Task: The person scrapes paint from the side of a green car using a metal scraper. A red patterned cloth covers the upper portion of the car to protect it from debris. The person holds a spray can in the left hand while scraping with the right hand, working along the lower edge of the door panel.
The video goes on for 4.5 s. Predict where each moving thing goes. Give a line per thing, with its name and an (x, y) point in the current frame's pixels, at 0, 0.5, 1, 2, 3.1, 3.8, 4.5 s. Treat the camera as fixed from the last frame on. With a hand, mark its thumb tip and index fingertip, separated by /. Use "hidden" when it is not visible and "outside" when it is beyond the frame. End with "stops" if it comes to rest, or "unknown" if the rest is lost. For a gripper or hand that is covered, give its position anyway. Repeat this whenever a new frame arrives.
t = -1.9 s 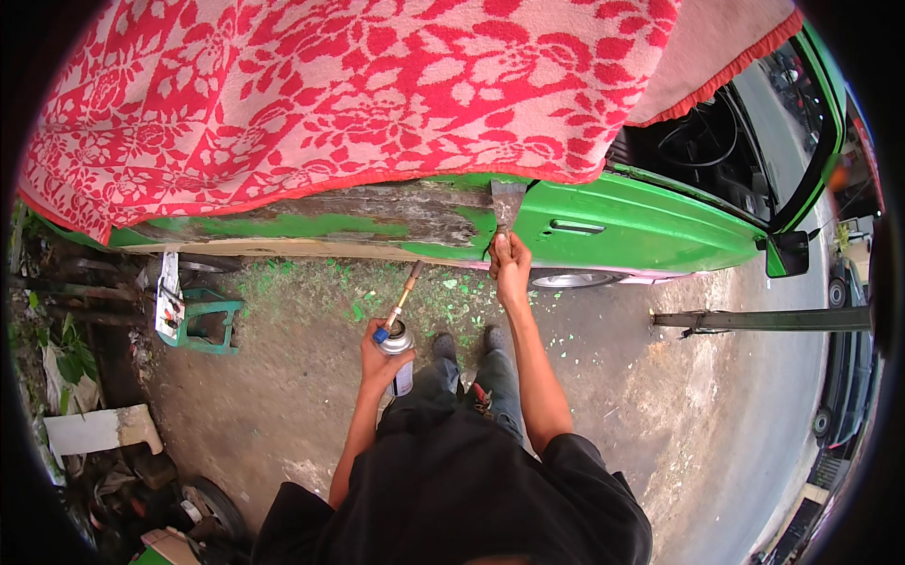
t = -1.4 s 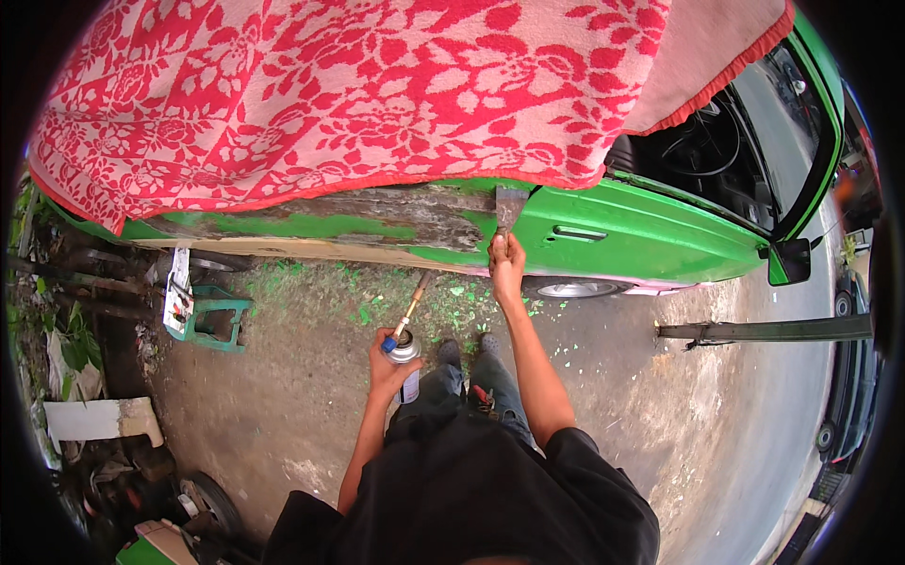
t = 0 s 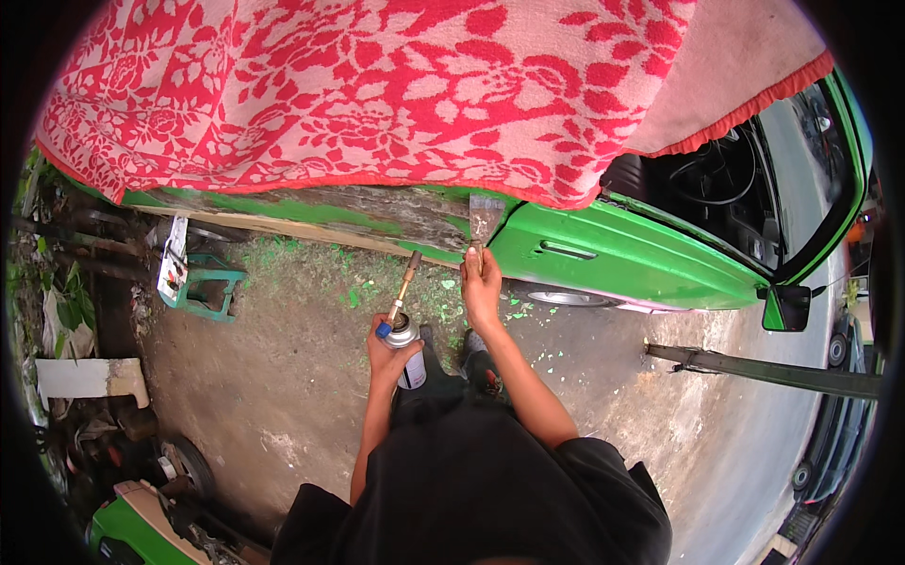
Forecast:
metal scraper with wooden handle: (482, 233) (481, 231) (492, 230) (496, 227) (506, 288) (506, 247) (474, 234)
gas can with torch nozzle: (400, 332) (376, 320) (367, 337) (387, 319) (396, 321) (408, 290) (408, 273)
left hand: (422, 341)/(397, 322) (396, 330)/(372, 311) (389, 349)/(369, 329) (403, 334)/(387, 309) (410, 338)/(396, 312) (424, 308)/(407, 282) (425, 290)/(407, 265)
right hand: (473, 247)/(467, 259) (468, 243)/(466, 255) (491, 239)/(484, 260) (490, 238)/(482, 253) (505, 294)/(493, 313) (507, 267)/(492, 272) (470, 254)/(461, 259)

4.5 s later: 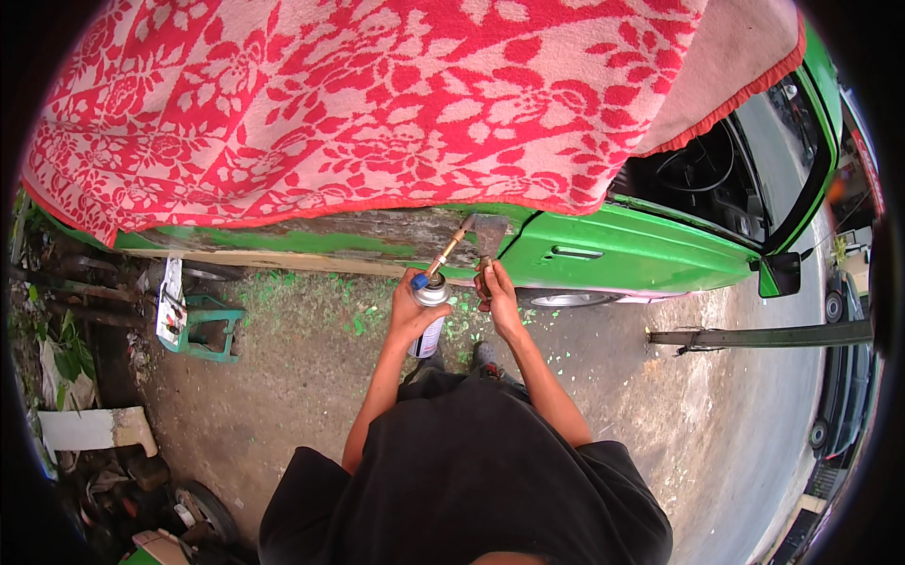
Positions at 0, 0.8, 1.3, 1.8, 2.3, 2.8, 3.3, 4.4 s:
metal scraper with wooden handle: (489, 247) (485, 239) (487, 241) (488, 242) (478, 244) (534, 253) (494, 265) (485, 248)
gas can with torch nozzle: (431, 291) (419, 300) (402, 330) (408, 330) (411, 332) (409, 324) (417, 301) (415, 286)
left hand: (450, 306)/(429, 283) (438, 317)/(418, 291) (421, 346)/(401, 325) (425, 348)/(406, 326) (428, 349)/(408, 328) (426, 341)/(407, 322) (435, 317)/(414, 299) (435, 302)/(412, 281)
right hand: (488, 266)/(479, 272) (481, 255)/(471, 259) (487, 260)/(477, 266) (487, 264)/(487, 266) (485, 269)/(491, 262) (535, 277)/(538, 272) (493, 283)/(494, 285) (484, 269)/(485, 268)

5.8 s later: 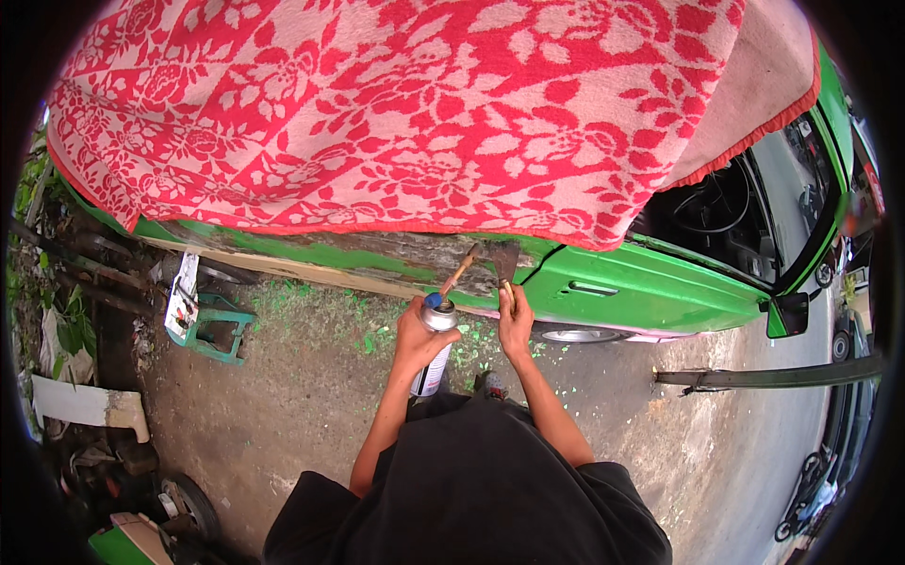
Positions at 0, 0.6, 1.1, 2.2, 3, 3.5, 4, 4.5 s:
gas can with torch nozzle: (438, 314) (413, 339) (407, 349) (405, 353) (420, 351) (425, 357) (418, 354) (431, 367)
left hand: (456, 332)/(435, 312) (431, 351)/(411, 335) (424, 363)/(404, 348) (424, 366)/(402, 350) (440, 364)/(419, 348) (445, 369)/(422, 351) (438, 367)/(420, 348) (450, 378)/(428, 362)
right hand: (503, 290)/(505, 288) (498, 284)/(497, 287) (497, 289)/(493, 291) (488, 289)/(486, 298) (523, 292)/(532, 280) (526, 280)/(535, 272) (527, 280)/(533, 269) (525, 303)/(536, 289)

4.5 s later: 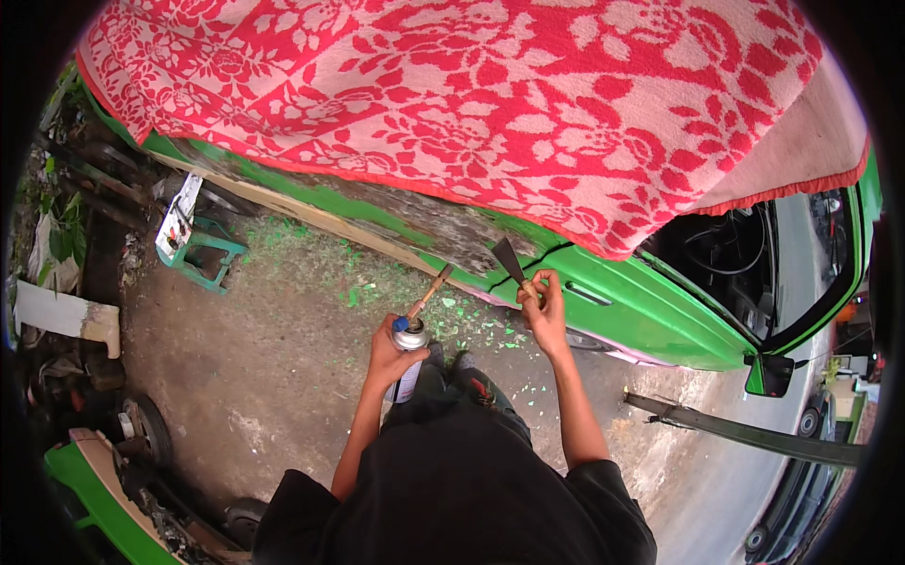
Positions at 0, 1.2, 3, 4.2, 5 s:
metal scraper with wooden handle: (513, 267) (526, 238) (521, 250) stops
gas can with torch nozzle: (410, 335) (432, 340) (431, 333) (427, 326) (428, 320)
left hand: (427, 350)/(408, 328) (454, 349)/(430, 333) (452, 345)/(428, 328) (450, 341)/(426, 322) (451, 336)/(428, 319)
right hand: (518, 292)/(533, 281) (531, 256)/(541, 254) (523, 265)/(535, 267) (519, 264)/(530, 264) (526, 264)/(536, 265)

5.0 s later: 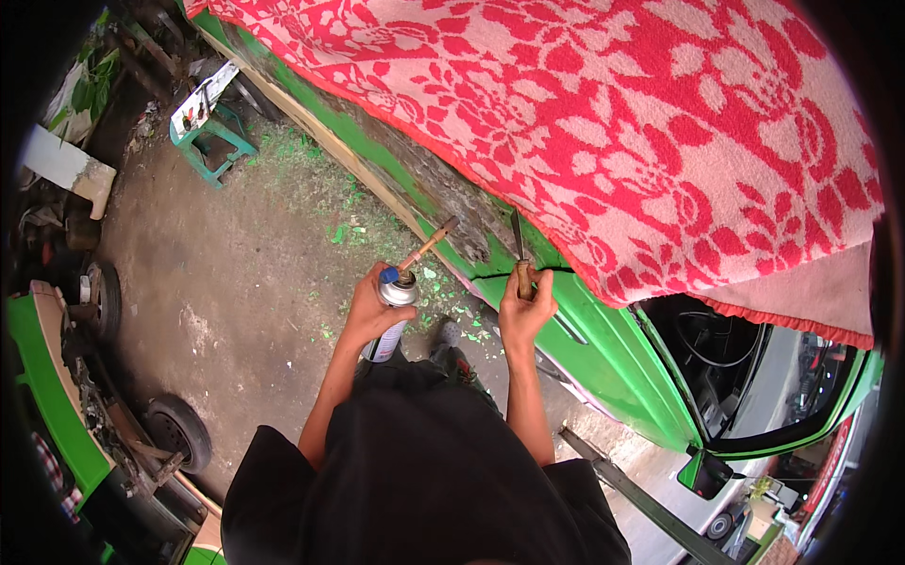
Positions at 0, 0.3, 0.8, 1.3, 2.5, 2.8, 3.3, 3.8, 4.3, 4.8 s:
gas can with torch nozzle: (397, 287) (399, 294) (399, 301) (392, 306) (392, 298) (388, 305) (397, 302) stops
left hand: (414, 312)/(398, 286) (411, 314)/(395, 289) (416, 323)/(399, 295) (410, 326)/(394, 299) (408, 321)/(393, 294) (404, 328)/(390, 301) (412, 327)/(398, 299) stops

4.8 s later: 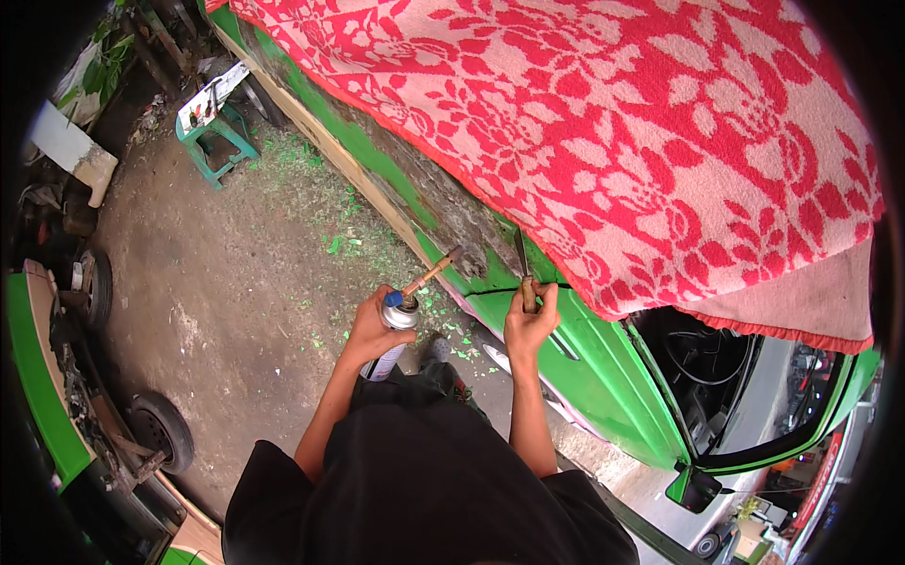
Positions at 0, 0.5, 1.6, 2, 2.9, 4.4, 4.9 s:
metal scraper with wooden handle: (523, 267) (517, 265) (498, 262) (496, 255) (501, 258) (488, 243) (496, 245)
gas can with torch nozzle: (400, 311) (403, 306) (387, 294) (388, 303) (376, 306) (375, 299) (387, 298)
left hand: (414, 335)/(402, 307) (417, 329)/(403, 300) (400, 317)/(386, 289) (403, 325)/(388, 296) (390, 329)/(375, 301) (391, 324)/(375, 295) (403, 322)/(389, 293)
right hand: (522, 281)/(531, 282) (515, 281)/(525, 285) (498, 273)/(509, 282) (498, 272)/(510, 280) (504, 267)/(515, 277) (496, 264)/(510, 271) (497, 257)/(511, 266)

